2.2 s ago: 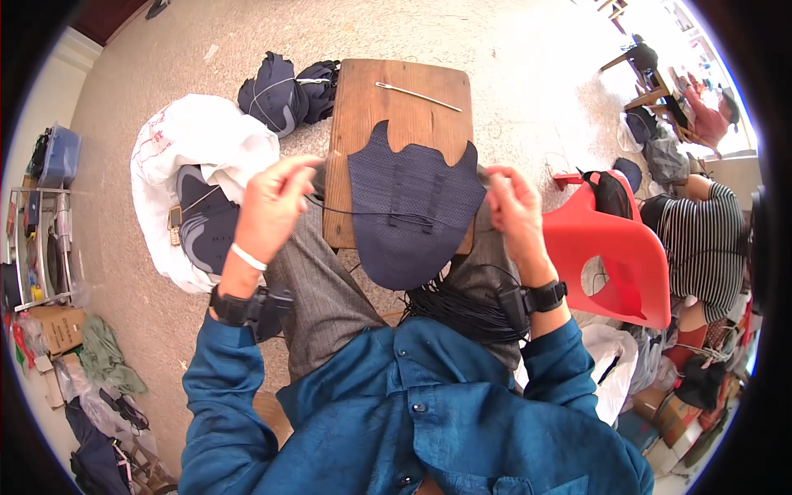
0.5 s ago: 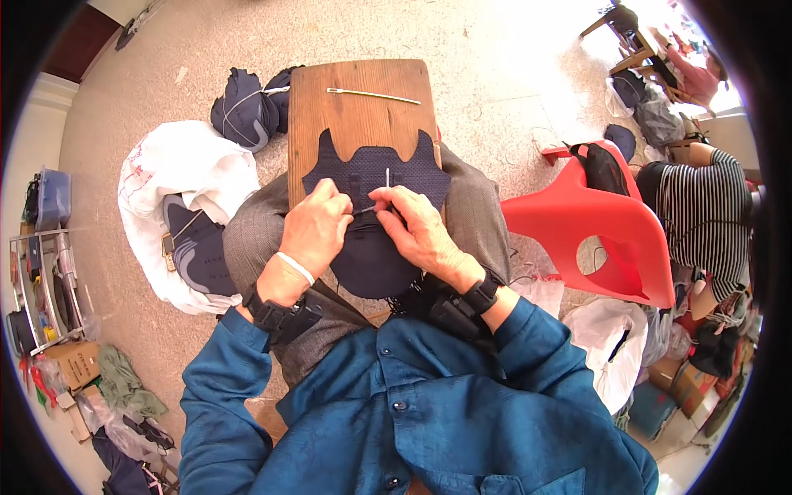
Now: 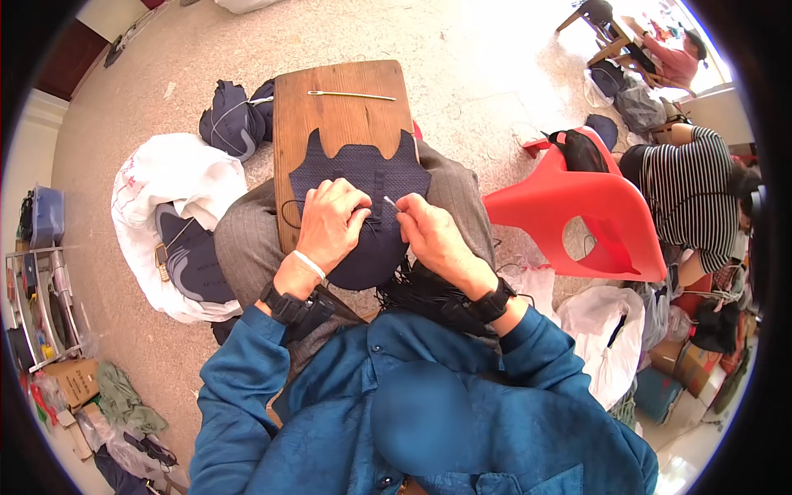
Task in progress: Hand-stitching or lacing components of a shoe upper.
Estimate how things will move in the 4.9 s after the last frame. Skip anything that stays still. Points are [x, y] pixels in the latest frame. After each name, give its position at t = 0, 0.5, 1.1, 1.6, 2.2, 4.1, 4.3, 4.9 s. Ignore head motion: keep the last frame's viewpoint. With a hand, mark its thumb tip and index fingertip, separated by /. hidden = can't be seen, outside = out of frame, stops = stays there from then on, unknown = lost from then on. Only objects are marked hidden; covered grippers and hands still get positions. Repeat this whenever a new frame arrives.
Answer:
black shoelace: [375, 220] [377, 219] [375, 210] [378, 212] [370, 215] [344, 219] [345, 217] [341, 207]
left hand: [364, 209]/[364, 206] [371, 215]/[368, 205] [369, 210]/[368, 200] [364, 204]/[369, 202] [360, 208]/[362, 204] [318, 216]/[315, 213] [331, 217]/[328, 216] [333, 218]/[331, 215]
right hand: [401, 214]/[398, 205] [398, 208]/[403, 208] [387, 206]/[393, 205] [396, 206]/[395, 202] [387, 203]/[387, 203] [368, 205]/[369, 206] [360, 210]/[357, 204] [352, 213]/[352, 205]

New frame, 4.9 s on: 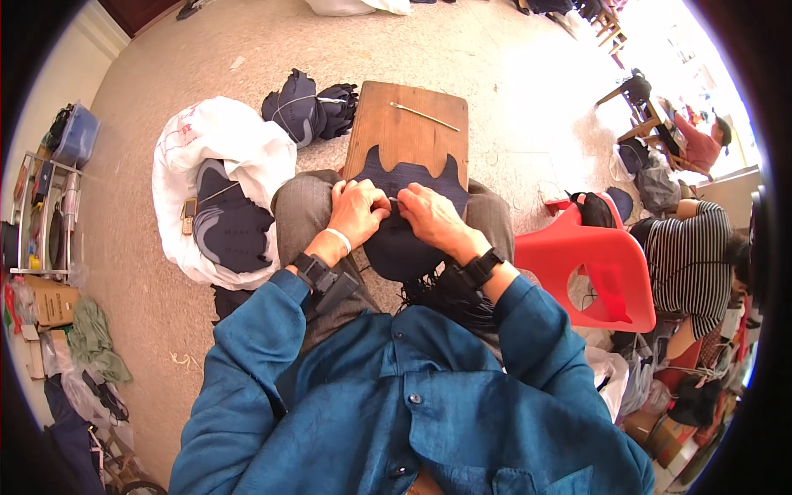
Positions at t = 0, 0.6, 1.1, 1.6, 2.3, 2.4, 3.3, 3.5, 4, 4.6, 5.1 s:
navy knit shoe upper: [402, 213] [407, 215] [415, 203] [417, 201] [412, 198] [412, 198] [421, 210] stops
black shoelace: [394, 205] [404, 208] [438, 200] [453, 200] [415, 194] [414, 192] [421, 207] [427, 209] [432, 208] [434, 201] [422, 200]
left hand: [384, 213]/[383, 210] [381, 209]/[382, 202] [388, 211]/[390, 190] [444, 183]/[455, 167] [356, 155]/[365, 159] [347, 150]/[358, 154] [401, 185]/[404, 179] [412, 197]/[415, 192] [425, 201]/[427, 188] [427, 200]/[425, 191] [414, 192]/[412, 189]
right hand: [401, 213]/[403, 206] [424, 194]/[426, 188] [506, 195]/[509, 196] [470, 184]/[472, 187] [493, 192]/[487, 184] [495, 193]/[487, 183] [449, 192]/[450, 191] [453, 199]/[456, 198] [454, 207]/[455, 202] [452, 198]/[451, 192] [436, 195]/[436, 190]

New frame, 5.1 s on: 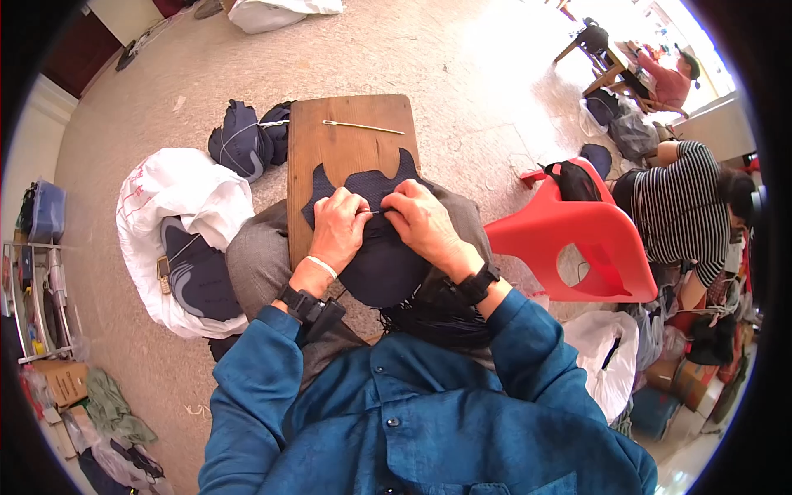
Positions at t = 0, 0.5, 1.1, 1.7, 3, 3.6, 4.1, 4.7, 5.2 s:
black shoelace: [377, 220] [365, 219] [381, 221] [379, 225] [358, 231] [358, 227] stops
left hand: [368, 213]/[364, 211] [367, 227]/[362, 202] [388, 235]/[377, 202] [350, 214]/[357, 204] [342, 217]/[340, 215] [343, 219]/[340, 219] [350, 222]/[345, 215] [346, 227]/[345, 210] [343, 220]/[340, 215]
right hand: [391, 212]/[390, 206] [376, 217]/[371, 207] [394, 212]/[392, 213] [416, 188]/[414, 187] [372, 216]/[367, 213] [375, 209]/[374, 205] [376, 206]/[375, 203] [373, 214]/[369, 210] [377, 213]/[375, 207]

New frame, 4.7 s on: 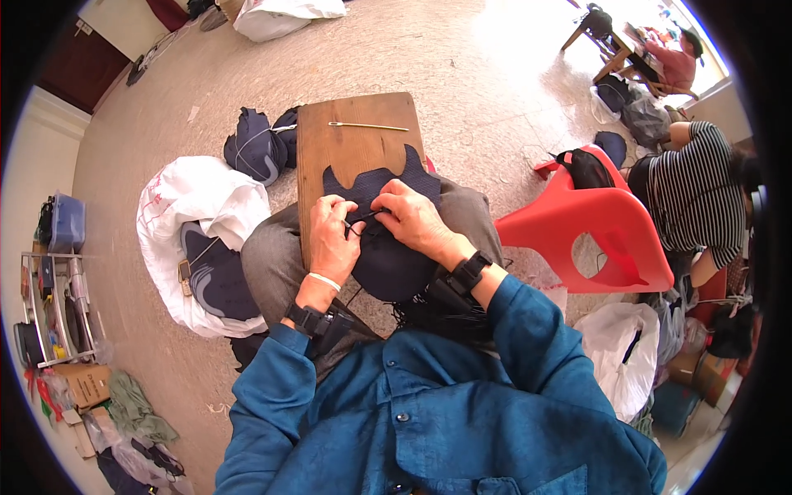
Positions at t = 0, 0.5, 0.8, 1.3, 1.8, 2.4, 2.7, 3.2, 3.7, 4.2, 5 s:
black shoelace: [368, 220] [369, 221] [368, 222] [372, 221] [372, 223] [391, 220] [389, 221] [385, 219] [396, 220] stops
left hand: [357, 225]/[355, 208] [353, 218]/[350, 214] [356, 220]/[352, 218] [362, 225]/[357, 219] [362, 220]/[360, 214] [345, 221]/[355, 210] [358, 217]/[359, 211] [341, 197]/[343, 189] [378, 212]/[377, 202] [389, 209]/[388, 197] [395, 210]/[390, 197]
right hand: [381, 211]/[378, 207] [386, 210]/[384, 204] [385, 212]/[382, 206] [382, 213]/[384, 205] [381, 217]/[384, 211] [447, 195]/[451, 192] [427, 201]/[432, 198] [421, 193]/[406, 188] [416, 196]/[413, 192] [418, 206]/[419, 202] [411, 204]/[406, 200]

